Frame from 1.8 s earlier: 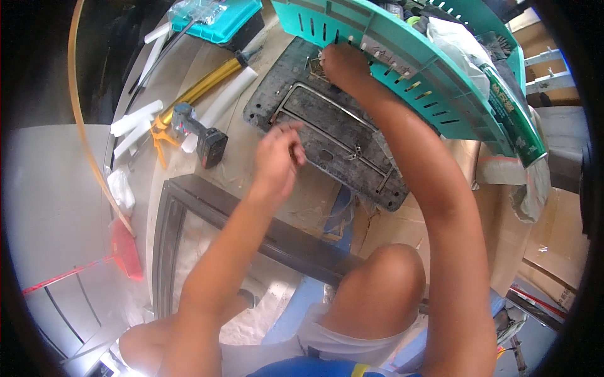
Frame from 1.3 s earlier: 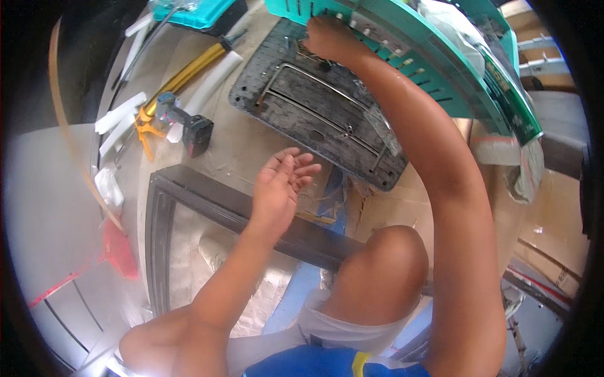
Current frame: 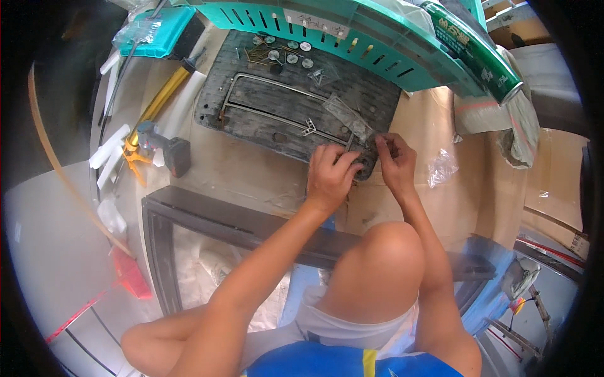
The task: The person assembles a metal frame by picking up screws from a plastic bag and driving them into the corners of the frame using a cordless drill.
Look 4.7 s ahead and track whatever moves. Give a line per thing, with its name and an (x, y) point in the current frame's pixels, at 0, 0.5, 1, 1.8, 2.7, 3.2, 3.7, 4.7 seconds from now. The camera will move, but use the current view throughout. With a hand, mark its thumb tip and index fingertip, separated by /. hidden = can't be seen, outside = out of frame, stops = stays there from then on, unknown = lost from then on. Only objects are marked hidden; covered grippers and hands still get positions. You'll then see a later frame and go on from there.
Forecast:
small clear plastic bag: (348, 117) (338, 112) (339, 144) (342, 154) (347, 160) (346, 161) (342, 145) (316, 181)
silver L-shaped hex key: hidden hidden (341, 134) hidden (354, 144) (371, 145) (404, 123) (348, 166)
left hand: (357, 166)/(356, 156) (336, 151)/(330, 143) (314, 115)/(327, 120) (324, 148)/(342, 157) (315, 155)/(325, 176) (326, 148)/(334, 169) (308, 149)/(320, 166) (318, 152)/(319, 147)
right hand: (375, 140)/(377, 140) (359, 126)/(367, 131) (365, 142)/(362, 144) (354, 140)/(354, 137) (365, 142)/(366, 136) (359, 152)/(358, 146) (427, 139)/(422, 130) (338, 172)/(339, 174)

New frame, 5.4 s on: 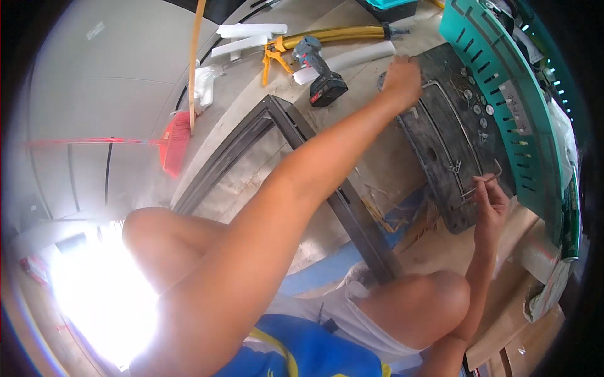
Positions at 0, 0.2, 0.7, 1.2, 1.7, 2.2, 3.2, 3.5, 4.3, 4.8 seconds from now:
silver L-shaped hex key: (484, 183) (511, 189) (503, 173) (514, 115) (280, 68) (288, 91) (277, 85) (278, 87) (408, 85) (495, 106)
small metal screw: hidden hidden (473, 156) (479, 105) (278, 83) (286, 99) hidden hidden hidden hidden
left hand: (425, 77)/(420, 70) (460, 122)/(458, 118) (472, 148)/(473, 152) (472, 87)/(472, 98) (282, 87)/(285, 86) (283, 99)/(286, 95) (270, 89)/(275, 82) (261, 79)/(269, 68) (351, 103)/(352, 90) (443, 87)/(440, 81)
right hand: (484, 185)/(477, 183) (499, 183)/(491, 175) (503, 173)/(494, 161) (509, 112)/(496, 98) (276, 75)/(283, 75) (283, 95)/(290, 95) (280, 94)/(288, 88) (272, 99)/(281, 92) (473, 79)/(469, 79) (504, 95)/(495, 97)

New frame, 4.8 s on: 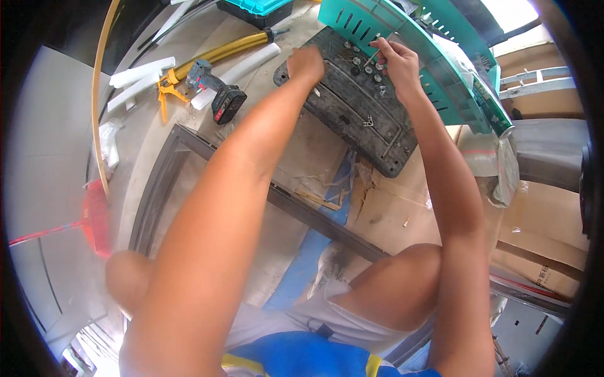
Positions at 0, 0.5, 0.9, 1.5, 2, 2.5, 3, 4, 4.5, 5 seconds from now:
silver L-shaped hex key: (375, 53) (356, 43) (292, 18) (176, 74) (188, 105) (176, 110) (180, 109) hidden hidden (182, 111)
small metal screw: hidden (328, 53) (260, 37) (171, 99) (190, 117) (182, 126) hidden hidden hidden hidden
left hand: (321, 61)/(316, 58) (324, 55)/(325, 57) (253, 36)/(262, 38) (168, 102)/(175, 104) (186, 121)/(190, 115) (173, 114)/(170, 107) (175, 117)/(176, 108) (178, 110)/(170, 111) (185, 110)/(178, 107) (178, 120)/(184, 113)
right hand: (380, 41)/(372, 47) (361, 38)/(350, 41) (292, 16)/(278, 20) (169, 80)/(171, 86) (185, 114)/(193, 114) (179, 123)/(183, 117) (185, 119)/(186, 112) (190, 118)/(188, 110) (193, 108)/(192, 97) (181, 112)/(184, 94)

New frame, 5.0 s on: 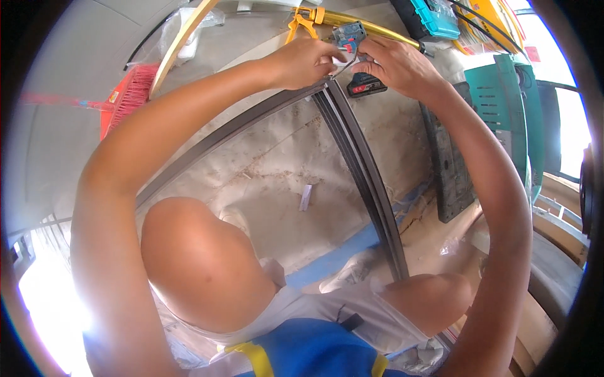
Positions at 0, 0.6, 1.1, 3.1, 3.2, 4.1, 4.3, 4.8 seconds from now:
silver L-shaped hex key: (347, 64) (351, 77) (351, 81) hidden hidden (354, 80) stops
left hand: (333, 67)/(339, 64) (323, 100)/(339, 81) (325, 102)/(340, 84) (342, 82)/(349, 79) (342, 81)/(351, 80) (342, 82)/(351, 82) (341, 78)/(350, 82) (345, 89)/(349, 88)
right hand: (357, 68)/(364, 51) (364, 79)/(375, 68) (365, 86)/(377, 90) (349, 75)/(364, 82) (349, 73)/(366, 82) (351, 69)/(356, 91) (342, 72)/(368, 79) (366, 73)/(383, 82)

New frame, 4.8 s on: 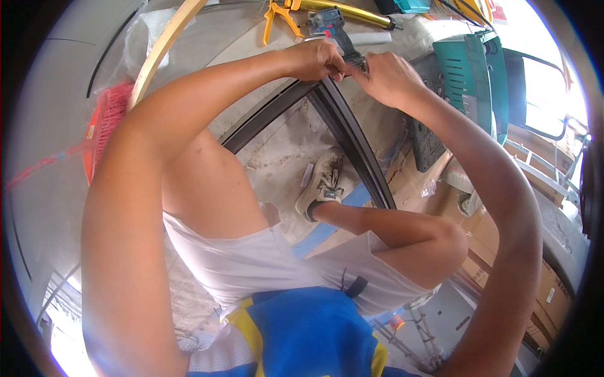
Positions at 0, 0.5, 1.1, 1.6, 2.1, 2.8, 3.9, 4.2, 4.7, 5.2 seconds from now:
silver L-shaped hex key: (347, 73) (354, 76) (351, 74) (348, 74) (339, 76) (339, 71) (330, 74) (330, 73) stops
left hand: (340, 81)/(342, 80) (338, 76)/(346, 79) (338, 79)/(343, 79) (339, 78)/(344, 77) (314, 100)/(330, 63) (319, 84)/(336, 64) (315, 74)/(324, 73) (313, 74)/(323, 73) (319, 76)/(327, 65) (323, 77)/(327, 72)
right hand: (360, 69)/(373, 74) (350, 72)/(364, 79) (355, 63)/(353, 82) (348, 67)/(362, 85) (345, 72)/(359, 83) (345, 66)/(358, 81) (347, 76)/(346, 75) (343, 74)/(348, 68) (334, 68)/(347, 79) (331, 67)/(345, 71)

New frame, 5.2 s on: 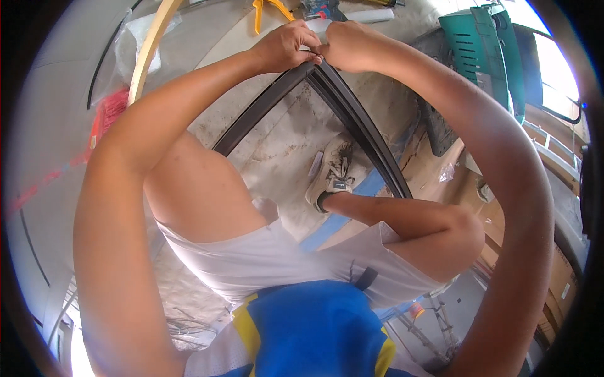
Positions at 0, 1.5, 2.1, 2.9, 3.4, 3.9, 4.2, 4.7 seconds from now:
silver L-shaped hex key: (320, 52) hidden hidden (378, 31) (361, 52) (325, 56) (321, 51) hidden
left hand: (316, 61)/(321, 56) (309, 61)/(313, 50) (305, 63)/(311, 55) (308, 61)/(312, 51) (307, 60)/(311, 50) (311, 73)/(318, 48) stops
right hand: (322, 49)/(338, 52) (327, 54)/(335, 53) (320, 48)/(324, 46) (381, 32)/(376, 38) (361, 53)/(360, 56) (339, 60)/(332, 60) (342, 58)/(333, 60) (335, 54)/(330, 56)

